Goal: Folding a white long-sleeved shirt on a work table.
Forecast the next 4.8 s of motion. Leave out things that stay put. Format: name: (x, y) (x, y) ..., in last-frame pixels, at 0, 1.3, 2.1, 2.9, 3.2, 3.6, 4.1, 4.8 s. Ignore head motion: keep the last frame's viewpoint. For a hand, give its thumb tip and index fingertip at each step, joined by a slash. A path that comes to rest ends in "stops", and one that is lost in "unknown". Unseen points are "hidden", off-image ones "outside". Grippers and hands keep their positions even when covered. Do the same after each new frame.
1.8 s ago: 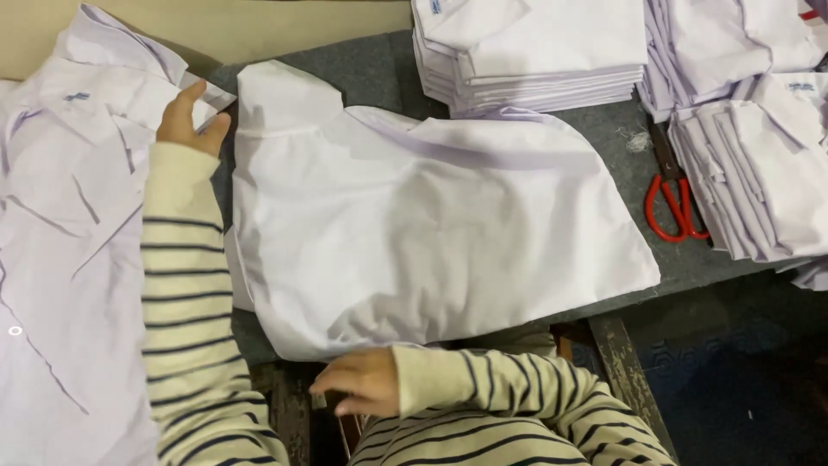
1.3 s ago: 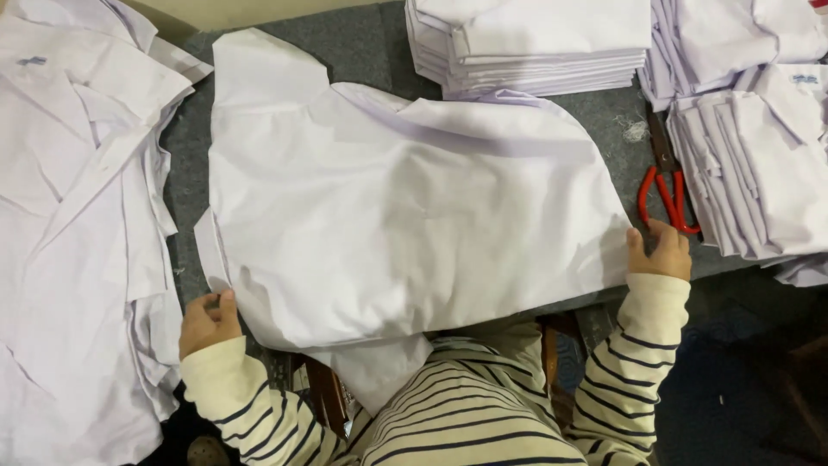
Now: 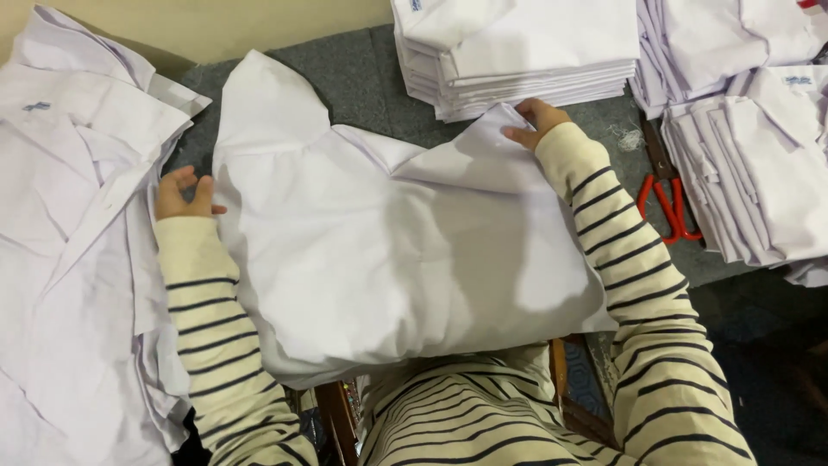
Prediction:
white collared shirt with badge: (401, 246) (408, 227) (411, 223) (409, 226) (410, 232) (410, 222) (409, 226) (411, 232)
left hand: (205, 178)/(188, 170) (218, 150)/(211, 152) (307, 200)/(282, 177) (281, 213)/(261, 189) (283, 224)/(263, 199) (388, 274)/(366, 235) (376, 276)/(356, 240) (235, 313)/(230, 290)
right hand: (507, 130)/(520, 110) (589, 84)/(589, 86) (508, 173)/(525, 135) (537, 188)/(572, 155) (535, 188)/(560, 154) (387, 306)/(389, 253) (569, 233)/(587, 202) (568, 236)/(594, 203)

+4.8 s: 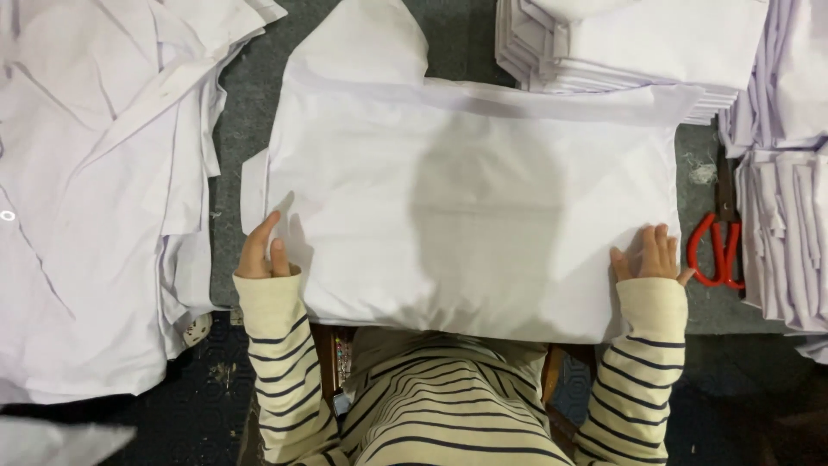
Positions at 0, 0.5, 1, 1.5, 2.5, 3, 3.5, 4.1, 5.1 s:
white collared shirt with badge: (466, 207) (468, 203) (470, 198) (471, 199) (481, 200) (479, 199) (484, 198) (475, 197) (473, 202)
left hand: (277, 242)/(272, 217) (331, 247)/(313, 220) (329, 253)/(309, 221) (312, 178)/(310, 157) (318, 141)/(301, 104) (310, 116)/(290, 89) (301, 63)/(299, 69) (325, 117)/(304, 88) (289, 304)/(270, 303)
right hand: (615, 252)/(650, 226) (304, 185)/(286, 184) (300, 101)/(286, 82) (311, 82)/(296, 80) (317, 85)/(295, 59) (317, 83)/(299, 70) (318, 86)/(298, 73) (304, 77)/(294, 71) (306, 97)/(285, 70)

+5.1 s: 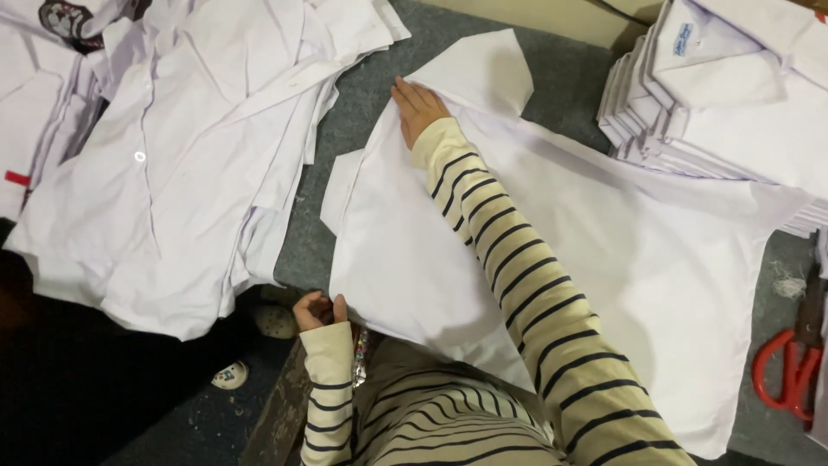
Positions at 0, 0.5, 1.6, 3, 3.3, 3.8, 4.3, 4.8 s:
left hand: (337, 300)/(320, 295) (329, 312)/(327, 326) (404, 176)/(389, 142) (409, 211)/(401, 178) (431, 274)/(440, 227) (424, 271)/(430, 231) (297, 284)/(299, 260) (331, 318)/(320, 305)
right hand: (403, 114)/(393, 86) (404, 113)/(393, 84) (401, 126)/(385, 116) (793, 342)/(807, 309) (513, 305)/(496, 263) (768, 420)/(765, 379) (786, 455)/(776, 437) (702, 436)/(718, 449)

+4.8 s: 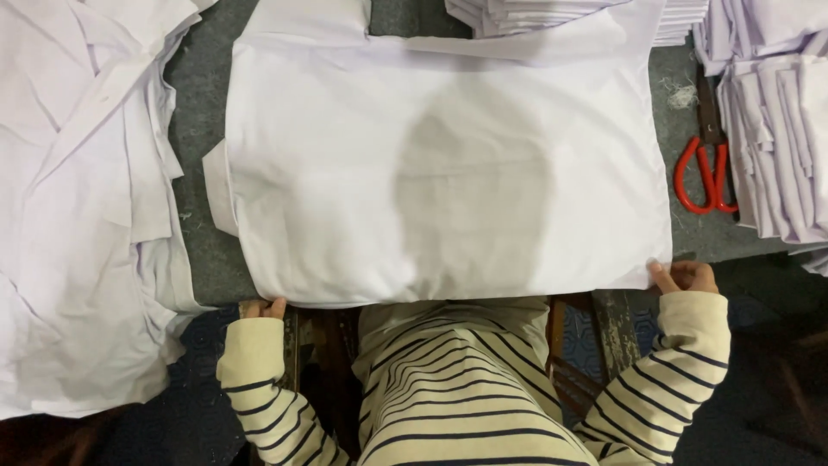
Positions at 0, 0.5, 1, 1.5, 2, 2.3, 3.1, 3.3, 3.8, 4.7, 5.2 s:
left hand: (282, 312)/(269, 305) (270, 300)/(263, 322) (267, 299)/(262, 317) (268, 299)/(237, 285) (388, 251)/(387, 230) (349, 262)/(342, 264) (289, 272)/(289, 268) (272, 278)/(274, 276) (188, 296)/(190, 315) (262, 304)/(242, 295) (249, 316)/(261, 297)
right hand: (654, 263)/(673, 269) (667, 263)/(675, 271) (678, 264)/(699, 255) (677, 273)/(662, 263) (673, 277)/(656, 265) (674, 275)/(657, 265) (673, 272)/(658, 264) (673, 271)/(659, 264) (675, 273)/(659, 265) (682, 281)/(661, 259) (675, 290)/(666, 253)

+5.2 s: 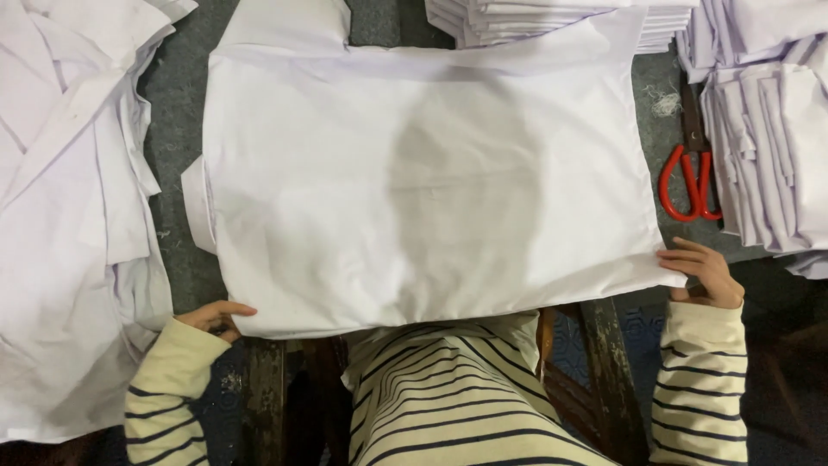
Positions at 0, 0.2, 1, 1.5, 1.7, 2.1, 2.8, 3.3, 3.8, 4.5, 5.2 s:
white collared shirt with badge: (427, 181) (427, 178) (430, 163) (435, 156) (434, 153) (431, 149) (431, 136) (414, 145) (432, 142) stops
left hand: (240, 330)/(252, 311) (237, 321)/(248, 307) (215, 264)/(223, 266) (233, 244)/(238, 244) (231, 232)/(231, 230) (243, 235)/(240, 234) (445, 201)/(439, 157) (439, 199)/(429, 158) (297, 235)/(292, 204) (223, 279)/(227, 265) (245, 247)/(227, 245)
right hand: (666, 294)/(657, 258) (664, 283)/(664, 259) (682, 212)/(690, 222) (672, 194)/(676, 201) (663, 184)/(671, 192) (650, 177)/(662, 201) (457, 162)/(432, 125) (682, 127)/(687, 100) (611, 145)/(617, 116) (382, 151)/(374, 145) (342, 86)/(366, 88)

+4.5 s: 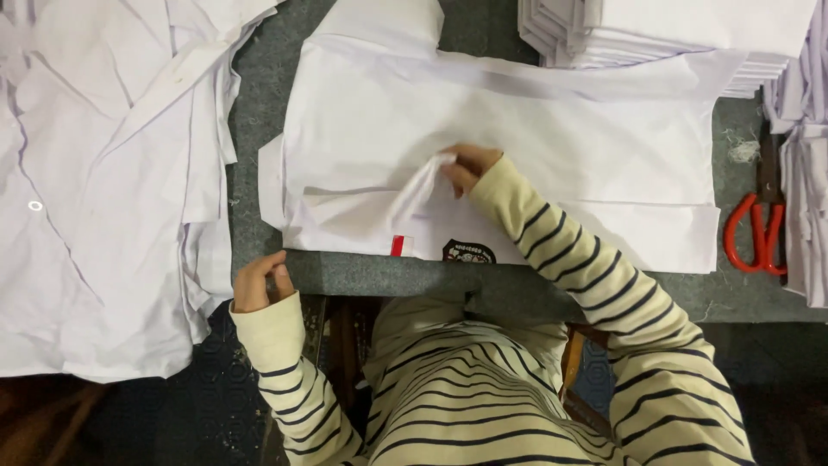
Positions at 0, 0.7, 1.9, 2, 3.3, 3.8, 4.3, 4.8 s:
left hand: (276, 264)/(281, 252) (296, 235)/(280, 231) (288, 229)/(286, 238) (290, 229)/(284, 238) (377, 205)/(371, 171) (402, 160)/(398, 137) (381, 171)/(355, 133) (403, 72)/(382, 76)
right hand: (441, 164)/(433, 157) (411, 94)/(431, 99) (412, 75)/(426, 76) (410, 75)/(428, 74) (406, 40)/(364, 41) (394, 49)/(357, 61) (433, 21)/(375, 39) outside/(459, 29)

